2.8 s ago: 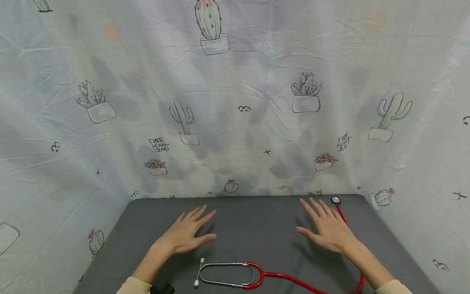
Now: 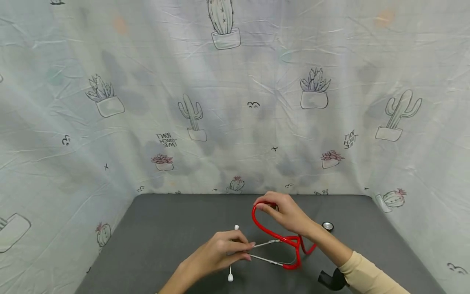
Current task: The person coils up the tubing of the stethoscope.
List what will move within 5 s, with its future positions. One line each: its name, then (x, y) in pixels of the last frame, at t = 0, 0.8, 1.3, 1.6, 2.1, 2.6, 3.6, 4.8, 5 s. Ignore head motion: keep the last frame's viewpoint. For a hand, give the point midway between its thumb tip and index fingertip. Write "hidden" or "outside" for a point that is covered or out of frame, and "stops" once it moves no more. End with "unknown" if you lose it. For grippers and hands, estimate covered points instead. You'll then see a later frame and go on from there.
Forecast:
red stethoscope: (291, 242) (270, 222) (257, 213) (255, 211) (247, 208) (250, 219) (276, 243) (270, 230) (259, 220)
left hand: (251, 258) (241, 239) (233, 229) (232, 225) (224, 221) (228, 232) (257, 260) (246, 245) (238, 236)
right hand: (254, 211) (252, 244) (250, 257) (250, 257) (258, 269) (269, 257) (265, 198) (273, 225) (268, 233)

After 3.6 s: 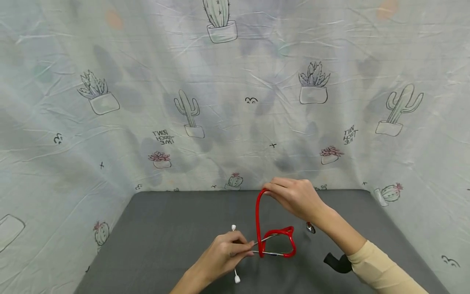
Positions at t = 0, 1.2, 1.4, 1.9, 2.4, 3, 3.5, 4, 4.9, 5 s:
red stethoscope: (272, 238) (266, 225) (256, 215) (245, 203) (245, 202) (241, 201) (238, 199) (241, 207) (269, 249) (269, 250)
left hand: (253, 254) (242, 239) (234, 230) (228, 218) (228, 216) (227, 215) (222, 214) (226, 221) (251, 260) (250, 261)
right hand: (261, 194) (270, 221) (265, 228) (263, 244) (257, 247) (258, 252) (267, 252) (267, 234) (258, 195) (259, 192)

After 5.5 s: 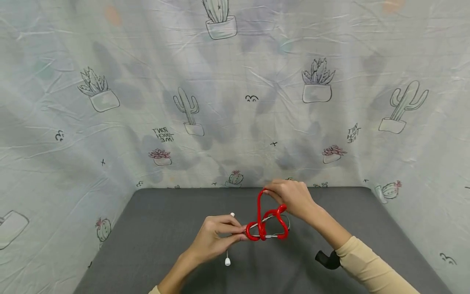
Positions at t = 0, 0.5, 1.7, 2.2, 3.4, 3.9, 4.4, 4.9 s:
red stethoscope: (264, 226) (249, 207) (238, 203) (220, 192) (260, 244) (267, 248) (258, 238) (255, 221)
left hand: (245, 237) (232, 221) (224, 218) (209, 208) (239, 251) (245, 259) (239, 251) (237, 235)
right hand: (262, 195) (269, 209) (260, 250) (264, 262) (271, 206) (268, 210) (273, 226) (258, 245)

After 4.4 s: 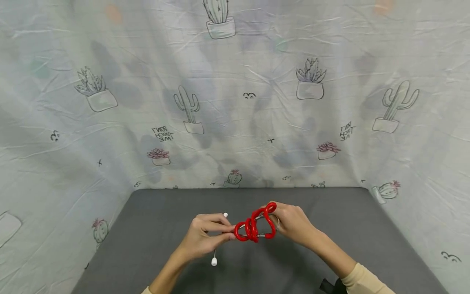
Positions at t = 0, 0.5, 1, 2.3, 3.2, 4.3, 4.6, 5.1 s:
red stethoscope: (253, 227) (250, 211) (249, 204) (249, 215) (257, 223) (259, 213) stops
left hand: (234, 237) (233, 223) (234, 216) (233, 226) (242, 234) (245, 227) stops
right hand: (267, 217) (253, 234) (249, 236) (256, 249) (263, 215) (267, 209) (269, 204) (270, 202)

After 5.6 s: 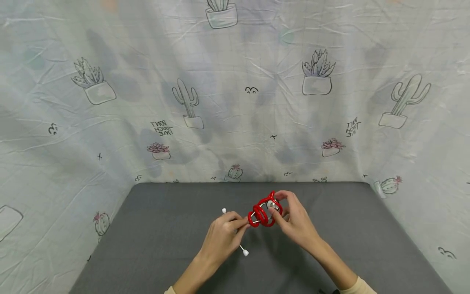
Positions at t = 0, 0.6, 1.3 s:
red stethoscope: (261, 214) (260, 229) (256, 236)
left hand: (247, 227) (245, 239) (242, 244)
right hand: (270, 206) (271, 219) (268, 227)

